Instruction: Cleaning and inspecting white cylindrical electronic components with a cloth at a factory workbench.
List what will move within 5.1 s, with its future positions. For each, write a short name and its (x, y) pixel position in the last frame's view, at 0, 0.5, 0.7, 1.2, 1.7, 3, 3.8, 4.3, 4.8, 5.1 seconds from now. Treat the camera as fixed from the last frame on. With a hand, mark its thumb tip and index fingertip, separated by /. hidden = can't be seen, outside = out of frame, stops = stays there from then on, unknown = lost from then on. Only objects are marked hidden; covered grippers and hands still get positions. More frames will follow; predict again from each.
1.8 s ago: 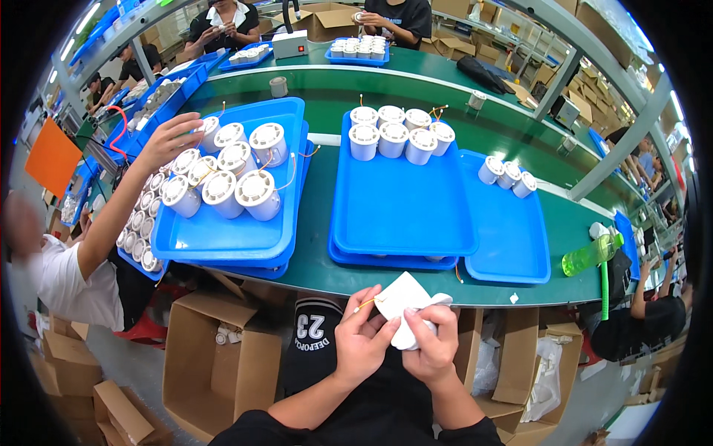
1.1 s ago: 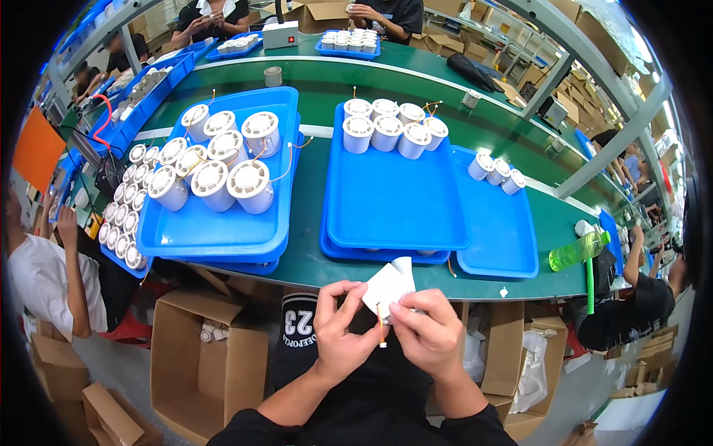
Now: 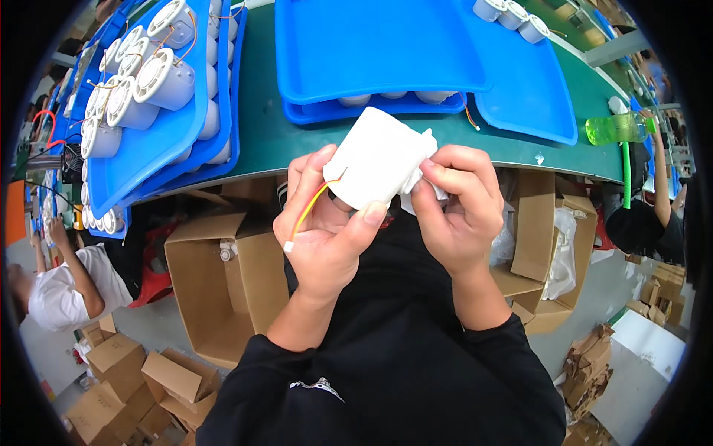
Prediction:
white cylindrical component with wire: (373, 159) (404, 159) (409, 157) (395, 141) (397, 144) (313, 190) (426, 278) (423, 263) (389, 154) (396, 144)
white cleaning cloth: (421, 167) (443, 144) (443, 143) (441, 151) (452, 149) (477, 172) (473, 222) (451, 254) (478, 214) (478, 201)
left hand: (381, 206)/(336, 143) (359, 179)/(382, 145) (353, 166)/(387, 138) (335, 146)/(390, 135) (340, 145)/(393, 133) (347, 164)/(361, 187) (384, 293)/(423, 249) (400, 289)/(433, 233) (370, 189)/(362, 130) (371, 165)/(368, 127)
right hand: (414, 178)/(424, 167) (425, 160)/(435, 152) (424, 155)/(435, 143) (436, 147)/(446, 131) (416, 154)/(443, 126) (479, 180)/(504, 154) (470, 227)/(481, 199) (433, 266)/(447, 243) (472, 215)/(476, 202) (474, 202)/(486, 186)

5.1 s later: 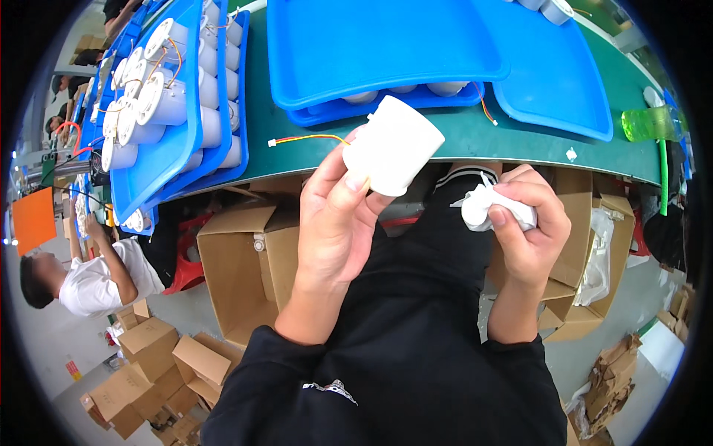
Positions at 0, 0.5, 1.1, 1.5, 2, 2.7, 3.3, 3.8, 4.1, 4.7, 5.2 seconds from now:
white cylindrical component with wire: (393, 145) (414, 141) (427, 140) (423, 120) (364, 158) (156, 252) (129, 250) (129, 248) (126, 248) (165, 219) (145, 242)
white cleaning cloth: (490, 207) (493, 199) (513, 126) (519, 170) (465, 243) (279, 374) (187, 310) (148, 298) (138, 290) (141, 294) hidden
left hand: (359, 171)/(367, 126) (364, 158)/(394, 127) (384, 158)/(385, 151) (347, 119)/(384, 116) (267, 141)/(326, 147) (156, 242)/(191, 207) (129, 278)/(133, 263) (130, 266)/(141, 253) (131, 263)/(143, 251) (130, 224)/(150, 229) (155, 232)/(172, 252)
right hand: (486, 209)/(499, 190) (479, 207)/(508, 187) (501, 121)/(531, 117) (510, 163)/(542, 138) (453, 234)/(501, 186) (296, 378)/(274, 394) (198, 313)/(177, 309) (154, 298)/(143, 297) (142, 289)/(136, 287) (142, 286)/(136, 283) (140, 286)/(131, 282)

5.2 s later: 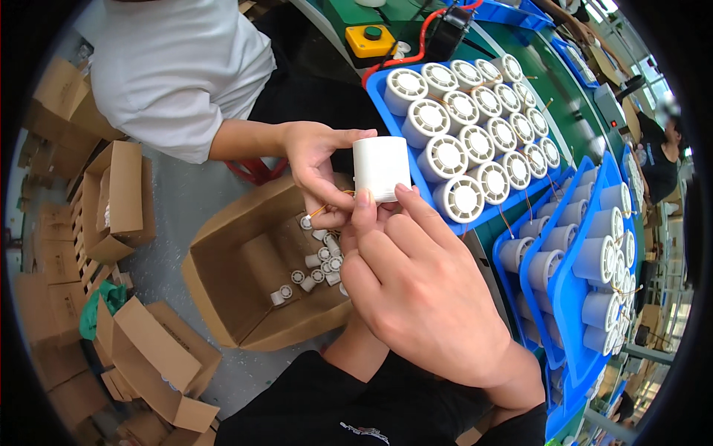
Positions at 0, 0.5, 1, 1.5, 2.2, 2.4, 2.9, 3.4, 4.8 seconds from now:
white cylindrical component with wire: (381, 168) (370, 169) (371, 175) (358, 176) (392, 43) stops
white cleaning cloth: hidden hidden hidden hidden (362, 317) (430, 373) (451, 423) (473, 434) (523, 425)
white cylindrical component with wire: (598, 337) (598, 337) (598, 337) (598, 337) (598, 337) (598, 337) (598, 337) (596, 321) (521, 422)
left hand: (373, 158)/(358, 209) (363, 152)/(365, 199) (360, 149)/(373, 188) (403, 212)/(422, 243) (341, 218)/(359, 210) (382, 238)/(386, 232) (584, 366)/(604, 353) (593, 334)/(605, 306) (514, 427)/(538, 416)
right hand: (381, 272)/(369, 230) (357, 259)/(356, 241) (358, 256)/(359, 246) (354, 246)/(351, 235) (373, 328)/(365, 302) (423, 370)/(431, 359) (448, 425)/(453, 419) (477, 430)/(480, 427) (523, 427)/(530, 424)

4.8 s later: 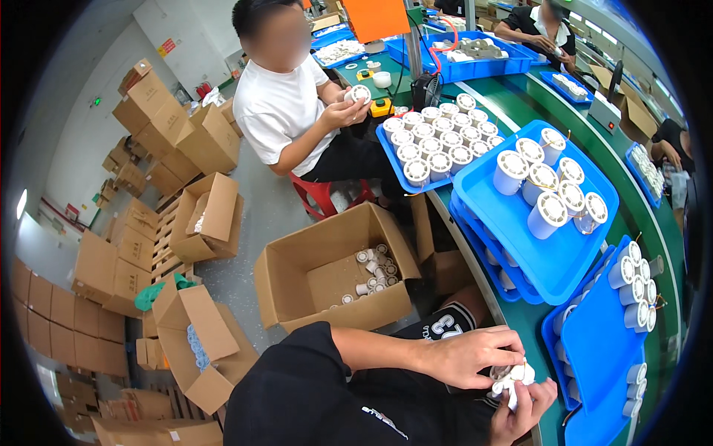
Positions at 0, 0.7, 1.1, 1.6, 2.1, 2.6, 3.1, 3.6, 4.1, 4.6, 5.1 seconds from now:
white cleaning cloth: (514, 386) (480, 421) (501, 404) (481, 427) (482, 426) (505, 414) (538, 394) (530, 402) (531, 403) (536, 407) (537, 408)
white cylindrical component with wire: (507, 374) (485, 403) (484, 403) (478, 418) (495, 414) (542, 382) (543, 375) (531, 394) (542, 393) (558, 385) (562, 392)
left hand: (498, 380)/(524, 361) (465, 408)/(513, 389) (469, 409)/(512, 386) (455, 425)/(500, 405) (470, 421)/(508, 406) (525, 399)/(547, 370) (525, 397)/(547, 365) (520, 408)/(543, 382) (528, 402)/(546, 376) (545, 398)/(559, 366) (547, 403)/(565, 371)
right hand: (515, 391)/(522, 383) (509, 393)/(515, 386) (501, 404)/(507, 395) (493, 403)/(494, 406) (517, 391)/(520, 385) (545, 386)/(558, 384) (544, 398)/(557, 399) (517, 417)/(548, 399) (524, 417)/(537, 405) (536, 407)/(552, 400) (560, 406)/(564, 380)

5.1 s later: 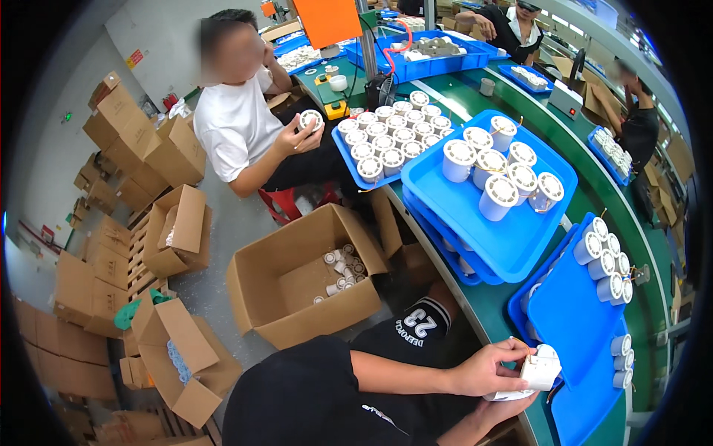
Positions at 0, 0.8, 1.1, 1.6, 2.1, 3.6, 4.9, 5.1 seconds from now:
white cleaning cloth: (518, 388) (532, 383) (528, 391) (525, 410) (536, 370) (562, 402) (584, 384) (575, 376)
white cylindrical component with wire: (540, 369) (530, 369) (525, 376) (538, 393) (529, 386) (547, 372) (555, 360) (544, 333)
left hand: (525, 382)/(539, 348) (511, 377)/(526, 355) (513, 381)/(529, 353) (525, 389)/(539, 368) (521, 379)/(531, 377) (529, 385)/(546, 353) (537, 370)/(548, 345) (531, 334)/(541, 322)
right hand: (542, 384)/(542, 358) (528, 389)/(543, 377) (512, 390)/(534, 387) (513, 400)/(524, 389) (521, 395)/(527, 381) (550, 407)/(560, 401) (575, 387)/(584, 386) (570, 380)/(581, 377)

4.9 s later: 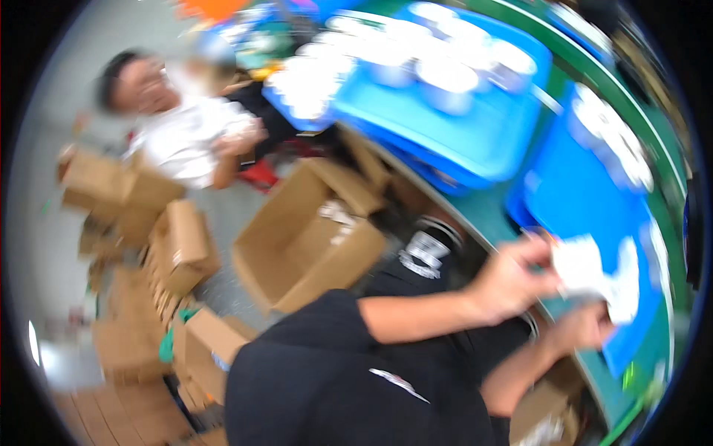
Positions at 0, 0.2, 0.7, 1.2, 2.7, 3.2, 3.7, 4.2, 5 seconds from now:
white cleaning cloth: (618, 288) (605, 281) (598, 296) (590, 291) (585, 310) (588, 307) (566, 307) (565, 308) (566, 301)
white cylindrical component with wire: (576, 265) (554, 234) (561, 239) (573, 282) (563, 299) (559, 298) (566, 287) (567, 290) (561, 287)
left hand: (557, 282)/(563, 248) (536, 240)/(546, 221) (540, 242)/(549, 224) (560, 295)/(567, 241) (548, 281)/(567, 276) (545, 287)/(562, 285) (550, 293)/(557, 264) (550, 307)/(563, 259) (532, 314)/(550, 264)
right hand: (609, 292)/(619, 290) (601, 287)/(613, 280) (591, 305)/(601, 297) (573, 301)/(586, 287) (554, 313)/(576, 290) (560, 320)/(583, 287) (557, 300)/(572, 285) (566, 297)/(575, 275) (571, 316)/(576, 285)

